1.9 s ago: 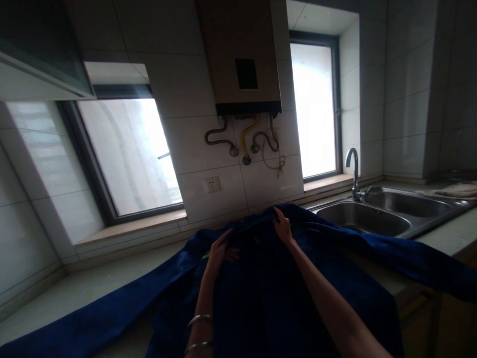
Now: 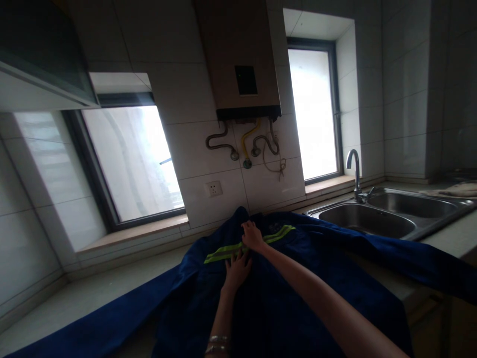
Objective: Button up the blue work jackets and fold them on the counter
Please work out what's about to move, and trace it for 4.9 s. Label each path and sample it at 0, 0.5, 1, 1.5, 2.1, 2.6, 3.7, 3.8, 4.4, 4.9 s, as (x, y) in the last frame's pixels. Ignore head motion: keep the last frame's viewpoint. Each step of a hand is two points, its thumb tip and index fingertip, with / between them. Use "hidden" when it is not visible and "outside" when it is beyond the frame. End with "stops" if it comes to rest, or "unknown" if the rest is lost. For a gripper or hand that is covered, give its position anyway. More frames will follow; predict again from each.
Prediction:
left hand: (250, 259)/(249, 251) (252, 260)/(249, 251) (256, 261)/(256, 252) (255, 262)/(255, 252) (256, 263)/(254, 252) (252, 261)/(253, 251) (250, 262)/(254, 252) (250, 262)/(254, 252) (248, 254)/(254, 242) (250, 253)/(256, 244)
right hand: (244, 237)/(242, 227) (266, 240)/(260, 239) (258, 237)/(255, 236) (253, 235)/(253, 232) (254, 238)/(251, 239) (254, 243)/(252, 244) (256, 245)/(253, 246) (256, 245)/(253, 247) (258, 246)/(256, 248) (263, 256)/(260, 259)

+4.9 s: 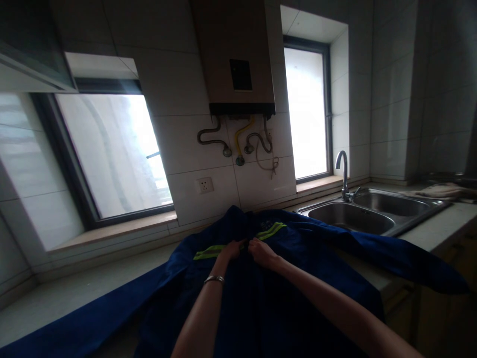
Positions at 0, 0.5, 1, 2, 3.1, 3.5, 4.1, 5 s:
blue work jacket with reflective stripes: (251, 283) (252, 286) (251, 285) (267, 325) outside (277, 356) (273, 347) (267, 326)
left hand: (240, 250)/(247, 241) (239, 248)/(244, 243) (239, 248)/(244, 244) (248, 340)/(259, 336) outside outside outside (265, 343)/(266, 338)
right hand: (254, 252)/(251, 256) (249, 251)/(249, 251) (250, 249)/(249, 249) outside outside outside outside (270, 276)/(266, 268)

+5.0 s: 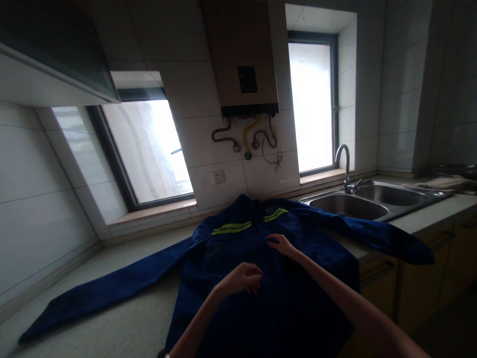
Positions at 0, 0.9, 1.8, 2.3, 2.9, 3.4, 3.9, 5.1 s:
blue work jacket with reflective stripes: (263, 268) (261, 260) (260, 259) (260, 259) (261, 257) stops
left hand: (261, 276)/(263, 276) (255, 231)/(254, 232) (251, 232)/(253, 233) (252, 232)/(255, 231) (253, 232)/(255, 236) (252, 232)/(256, 231) (253, 233)/(257, 235) (263, 235)/(264, 240)
right hand: (268, 243)/(266, 238) (258, 228)/(253, 222) (258, 217)/(252, 220) (256, 224)/(251, 226) unknown

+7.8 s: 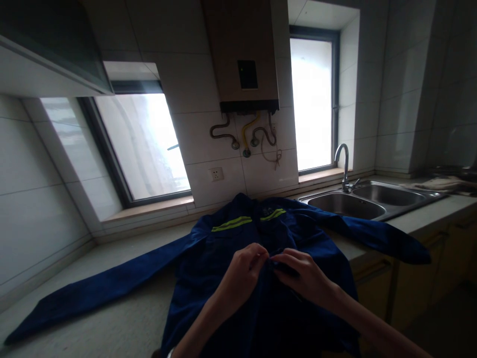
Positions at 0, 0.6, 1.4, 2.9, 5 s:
left hand: (267, 254)/(270, 261) (264, 260)/(271, 255) (271, 261)/(276, 252) (272, 267)/(279, 260) (234, 261)/(231, 248)
right hand: (279, 271)/(271, 261) (279, 260)/(273, 257) (287, 267)/(280, 258) (288, 270)/(280, 267) outside

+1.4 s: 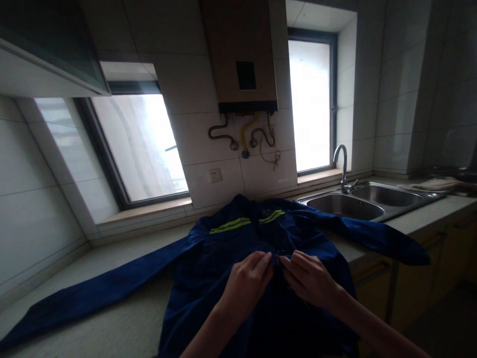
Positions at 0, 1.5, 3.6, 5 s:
left hand: (270, 265)/(275, 256) (271, 270)/(278, 263) (232, 264)/(229, 250) (284, 259)/(283, 251)
right hand: (286, 271)/(279, 261) (287, 274)/(279, 270) outside (275, 220)/(275, 221)

